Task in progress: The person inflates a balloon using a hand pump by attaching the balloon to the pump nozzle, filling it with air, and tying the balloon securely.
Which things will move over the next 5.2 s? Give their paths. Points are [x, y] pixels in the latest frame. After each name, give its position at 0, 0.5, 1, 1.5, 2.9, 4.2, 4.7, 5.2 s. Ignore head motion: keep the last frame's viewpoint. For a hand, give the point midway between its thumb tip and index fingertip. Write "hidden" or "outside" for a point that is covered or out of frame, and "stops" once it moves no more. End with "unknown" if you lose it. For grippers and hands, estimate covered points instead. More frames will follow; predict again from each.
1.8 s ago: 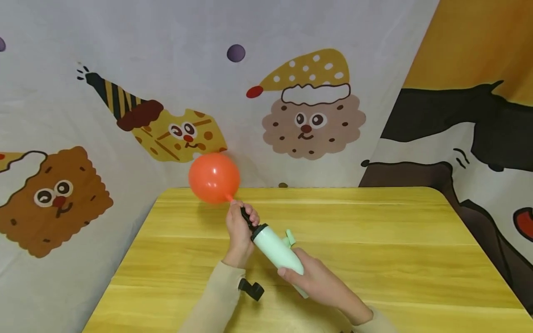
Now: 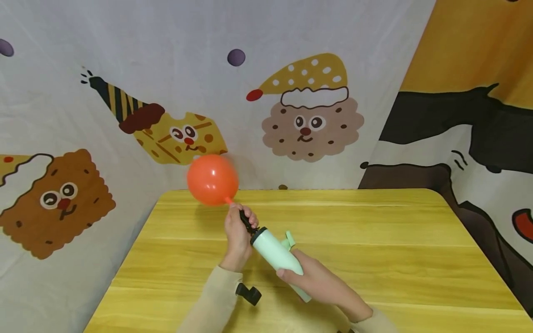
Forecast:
orange-red balloon: [212, 179] [208, 177] [180, 178] [196, 179] [208, 180] [191, 178] [193, 181] [208, 185]
mint green hand pump: [276, 252] [271, 252] [288, 267] [280, 258] [273, 254] [329, 250] [370, 241] [402, 246]
left hand: [238, 206] [229, 202] [207, 194] [230, 201] [233, 206] [218, 203] [212, 207] [218, 212]
right hand: [281, 267] [280, 267] [302, 285] [292, 273] [282, 269] [341, 265] [384, 254] [416, 262]

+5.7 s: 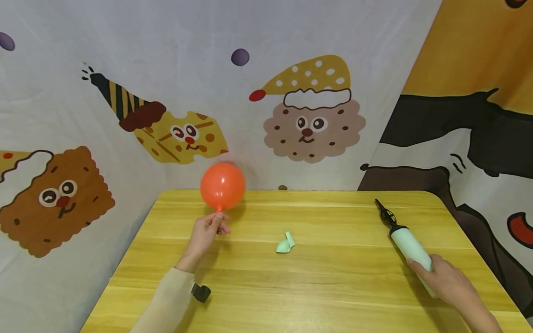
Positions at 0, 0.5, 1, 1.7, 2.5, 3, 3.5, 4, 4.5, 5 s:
orange-red balloon: [222, 186] [250, 187] [279, 193] [306, 204] [302, 205] [308, 203] [322, 197] [337, 193] [306, 191] [295, 202]
left hand: [227, 218] [243, 224] [267, 231] [292, 239] [297, 247] [298, 248] [296, 251] [298, 260] [304, 267] [287, 259]
right hand: [424, 266] [415, 252] [340, 247] [298, 233] [289, 237] [291, 233] [304, 220] [318, 215] [299, 225] [299, 238]

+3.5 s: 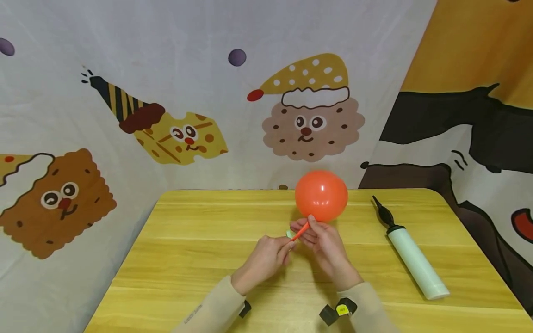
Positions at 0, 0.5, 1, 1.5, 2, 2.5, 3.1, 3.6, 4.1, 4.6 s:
orange-red balloon: [321, 196] [337, 192] [305, 190] [294, 202] [271, 216] [260, 226] [263, 230] [264, 231] [267, 230] [258, 234]
left hand: [296, 250] [298, 259] [304, 266] [287, 259] [286, 248] [283, 246] [295, 256] [295, 257] [296, 255] [300, 254]
right hand: [304, 219] [318, 214] [298, 224] [299, 237] [289, 246] [283, 253] [299, 260] [303, 263] [311, 262] [308, 256]

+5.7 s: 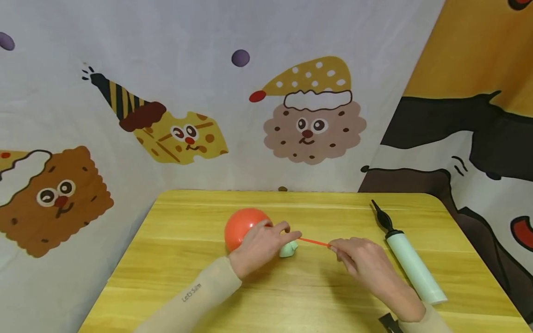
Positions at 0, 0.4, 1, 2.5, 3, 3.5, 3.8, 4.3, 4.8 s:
orange-red balloon: [249, 233] [244, 231] [252, 236] [269, 265] [273, 264] [273, 259] [266, 249] [258, 234] [258, 239]
left hand: [290, 237] [284, 233] [287, 238] [260, 211] [273, 220] [285, 219] [289, 226] [289, 231] [288, 238]
right hand: [333, 252] [335, 244] [324, 216] [288, 222] [290, 237] [290, 241] [288, 241] [287, 238] [291, 243]

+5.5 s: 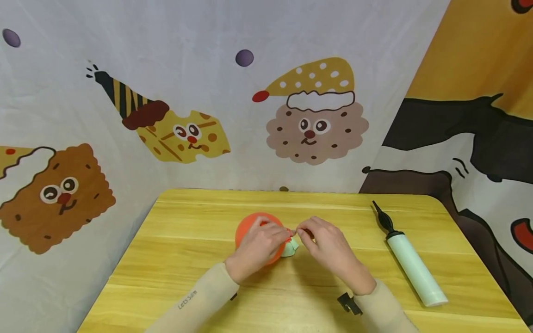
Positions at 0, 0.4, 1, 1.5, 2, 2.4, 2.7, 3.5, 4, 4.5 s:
orange-red balloon: [261, 239] [266, 252] [271, 281] [271, 282] [273, 280] [275, 283] [278, 284] [291, 275] [295, 268] [293, 270]
left hand: [291, 238] [291, 238] [290, 246] [291, 247] [291, 245] [292, 247] [295, 249] [300, 235] [299, 227] [297, 228]
right hand: [300, 234] [298, 232] [289, 240] [290, 240] [291, 241] [294, 243] [300, 245] [302, 240] [306, 230] [306, 230]

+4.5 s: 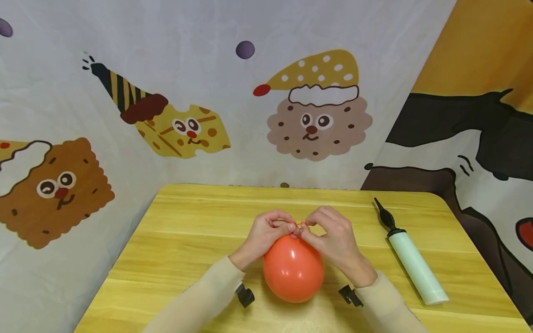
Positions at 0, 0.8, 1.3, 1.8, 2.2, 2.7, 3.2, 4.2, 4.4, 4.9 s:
orange-red balloon: [293, 268] [280, 274] [284, 272] [291, 268] [294, 269] [296, 261] [292, 262] [295, 246] stops
left hand: [297, 226] [297, 234] [292, 248] [293, 239] [295, 232] [300, 225] [296, 226] [281, 217] stops
right hand: [307, 229] [304, 232] [298, 235] [298, 233] [303, 229] [305, 228] [302, 231] [293, 233] stops

